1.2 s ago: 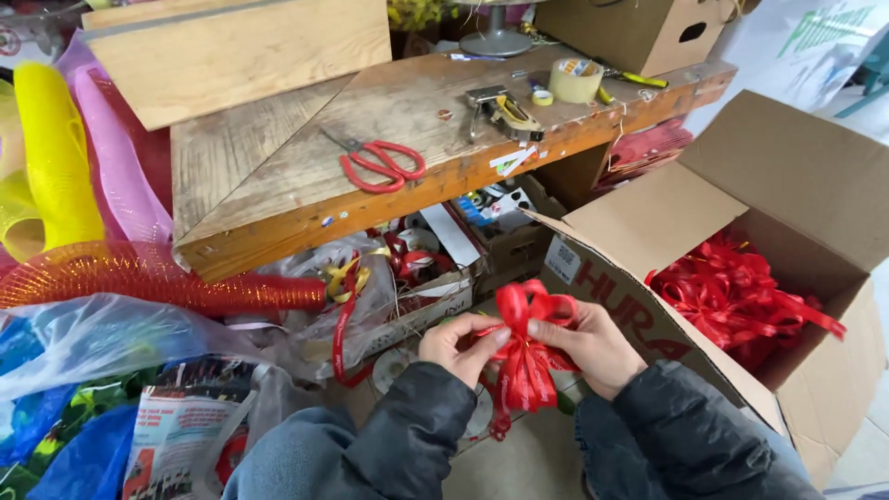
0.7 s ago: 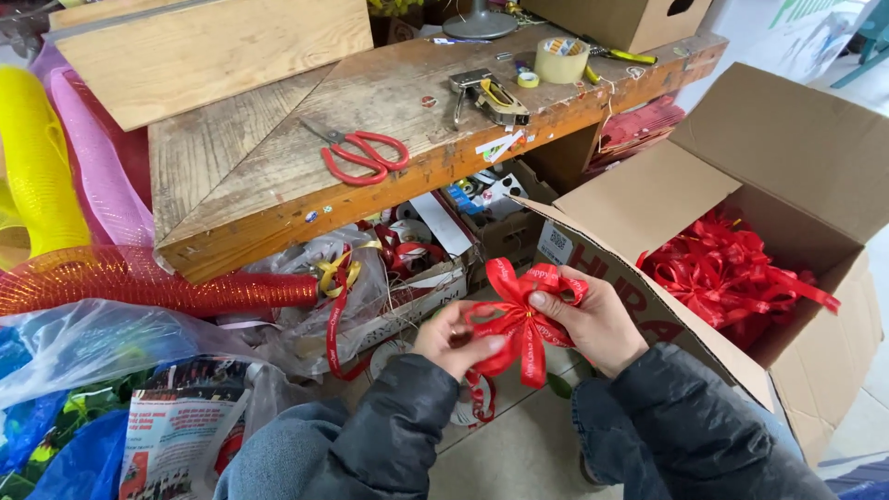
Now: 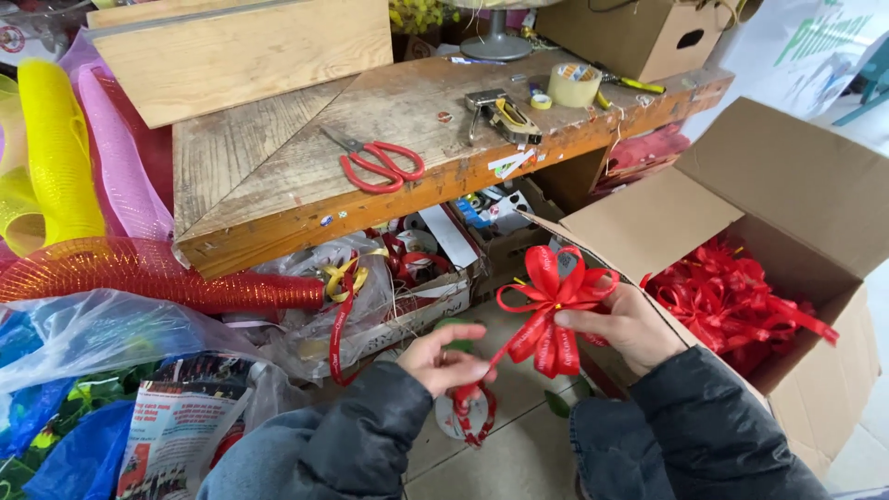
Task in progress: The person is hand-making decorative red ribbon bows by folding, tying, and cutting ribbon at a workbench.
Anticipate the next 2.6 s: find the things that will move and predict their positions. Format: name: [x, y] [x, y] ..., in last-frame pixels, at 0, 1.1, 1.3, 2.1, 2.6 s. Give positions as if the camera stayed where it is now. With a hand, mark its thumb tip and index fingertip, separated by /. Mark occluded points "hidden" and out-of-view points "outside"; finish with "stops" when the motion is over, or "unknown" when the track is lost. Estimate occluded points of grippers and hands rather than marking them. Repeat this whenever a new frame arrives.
red ribbon bow: [556, 307] [324, 297] [331, 305] [451, 319] [450, 318]
red-handled scissors: [372, 160] [353, 166] [378, 211] [510, 393] [506, 396]
left hand: [484, 374]/[483, 333] [320, 277]/[318, 250] [329, 282]/[324, 249] [460, 325]/[457, 263] [460, 323]/[459, 262]
right hand: [542, 322]/[547, 292] [395, 187]/[405, 174] [425, 234]/[449, 251] [515, 397]/[494, 394] [518, 395]/[492, 404]

